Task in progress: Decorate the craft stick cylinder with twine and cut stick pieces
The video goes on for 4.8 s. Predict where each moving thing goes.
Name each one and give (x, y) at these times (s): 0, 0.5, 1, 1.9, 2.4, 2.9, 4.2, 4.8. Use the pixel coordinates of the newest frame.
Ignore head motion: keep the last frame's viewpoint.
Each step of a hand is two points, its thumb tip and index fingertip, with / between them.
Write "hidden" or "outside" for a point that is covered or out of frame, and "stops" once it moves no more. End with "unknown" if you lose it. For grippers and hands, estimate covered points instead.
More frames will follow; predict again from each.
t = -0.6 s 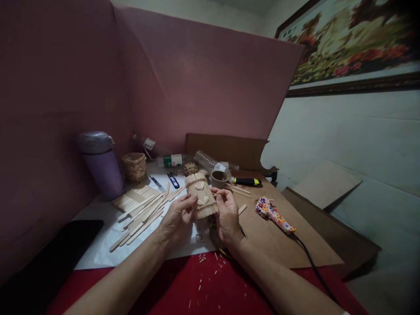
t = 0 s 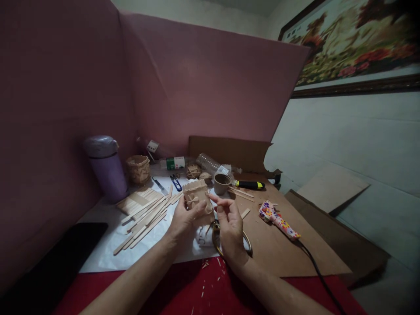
craft stick cylinder with twine bands: (197, 199) (206, 197) (207, 198) (202, 196) (200, 198) (199, 201) (199, 200) (202, 196)
right hand: (219, 204)/(218, 206) (222, 198)/(222, 200) (224, 197)/(225, 200) (224, 202)/(222, 204) (218, 202)/(216, 205) (215, 203)/(217, 207) (213, 203)/(215, 209) (224, 200)/(224, 203)

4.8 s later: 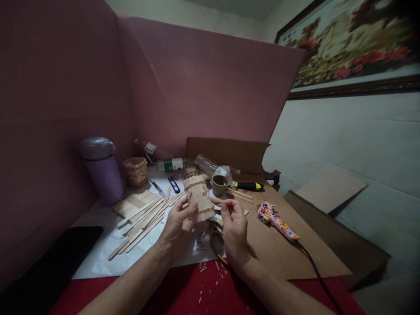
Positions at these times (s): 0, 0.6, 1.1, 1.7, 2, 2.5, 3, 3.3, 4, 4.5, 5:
craft stick cylinder with twine bands: (199, 198) (198, 197) (198, 198) (201, 197) (199, 198) (200, 202) (202, 205) (205, 207) stops
left hand: (201, 203)/(196, 196) (195, 196)/(202, 198) (195, 200)/(200, 192) (193, 197)/(200, 196) (195, 200)/(201, 200) (197, 202)/(203, 196) (200, 203)/(207, 197) (202, 204)/(208, 199) (202, 204)/(208, 200) (201, 204)/(209, 202) (205, 203)/(208, 203)
right hand: (222, 201)/(221, 205) (211, 223)/(204, 220) (224, 211)/(221, 210) (207, 229)/(198, 229) (209, 228)/(200, 229) (217, 206)/(215, 206) (218, 203)/(216, 203) (219, 200)/(218, 199) (217, 201)/(214, 201) (218, 202)/(212, 203) (217, 210)/(207, 202)

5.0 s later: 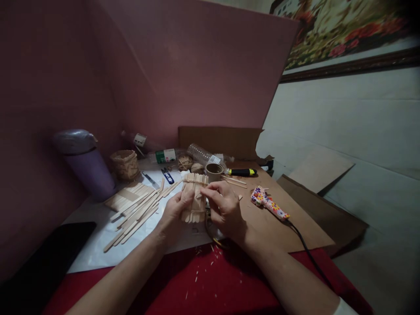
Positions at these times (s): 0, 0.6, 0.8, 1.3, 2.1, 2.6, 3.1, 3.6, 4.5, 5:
craft stick cylinder with twine bands: (194, 198) (193, 202) (194, 203) (183, 194) (174, 188) (171, 187) (170, 186) (170, 185) (189, 197) (189, 199)
yellow-handled scissors: (212, 225) (212, 225) (212, 225) (212, 225) (212, 218) (209, 211) (205, 212) (206, 214) (210, 217) (210, 217)
left hand: (196, 192)/(200, 192) (198, 195)/(196, 187) (198, 196)/(199, 190) (186, 186)/(191, 185) (174, 182)/(176, 178) (173, 181)/(174, 177) (172, 180)/(175, 177) (175, 180)/(174, 176) (194, 190)/(199, 186) (197, 194)/(197, 186)
right hand: (208, 198)/(198, 191) (208, 198)/(198, 192) (205, 196)/(198, 193) (212, 185)/(211, 190) (223, 222)/(224, 223) (221, 216)/(220, 213) (211, 213)/(213, 210) (196, 206)/(193, 207) (200, 182)/(201, 181) (199, 184)/(200, 184)

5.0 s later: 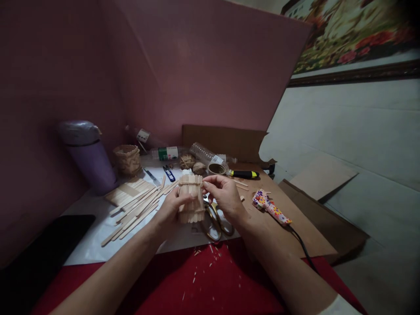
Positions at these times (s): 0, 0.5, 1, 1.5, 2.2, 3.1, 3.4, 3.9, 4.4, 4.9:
small cut stick piece: (202, 183) (200, 187) (199, 188) (199, 189) hidden (194, 194) hidden hidden hidden hidden
left hand: (199, 193)/(199, 185) (202, 197)/(198, 185) (202, 198)/(195, 185) (197, 189)/(197, 184) (197, 189)/(197, 184) (188, 183)/(199, 183) (195, 190)/(196, 181) (192, 190)/(193, 182) stops
right hand: (202, 183)/(202, 183) (201, 185)/(200, 185) (201, 186)/(199, 187) (200, 187)/(200, 189) (201, 183)/(204, 178) (195, 187)/(198, 180) stops

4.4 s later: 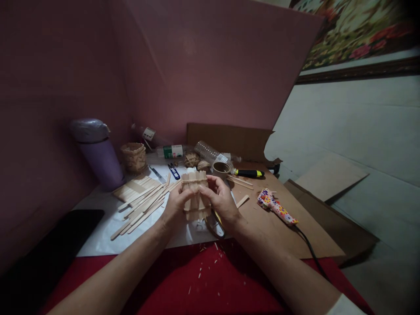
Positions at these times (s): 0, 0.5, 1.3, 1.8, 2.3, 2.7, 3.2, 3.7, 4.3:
right hand: (199, 185)/(202, 177) (201, 185)/(204, 176) (203, 181)/(201, 177) (200, 184)/(201, 177) (200, 185)/(202, 178) (203, 184)/(204, 177) (202, 184)/(203, 178) (202, 182)/(202, 179) (214, 177)/(209, 179)

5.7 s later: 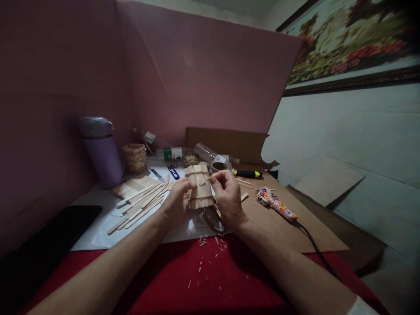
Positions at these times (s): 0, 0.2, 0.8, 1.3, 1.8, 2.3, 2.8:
left hand: (199, 185)/(200, 180) (201, 186)/(202, 180) (205, 187)/(205, 183) (205, 191)/(206, 184) stops
right hand: (210, 176)/(213, 180) (209, 176)/(210, 176) (211, 177)/(207, 178) (212, 180)/(207, 179) (215, 183)/(207, 184) (211, 184)/(206, 186) (210, 183)/(204, 186)

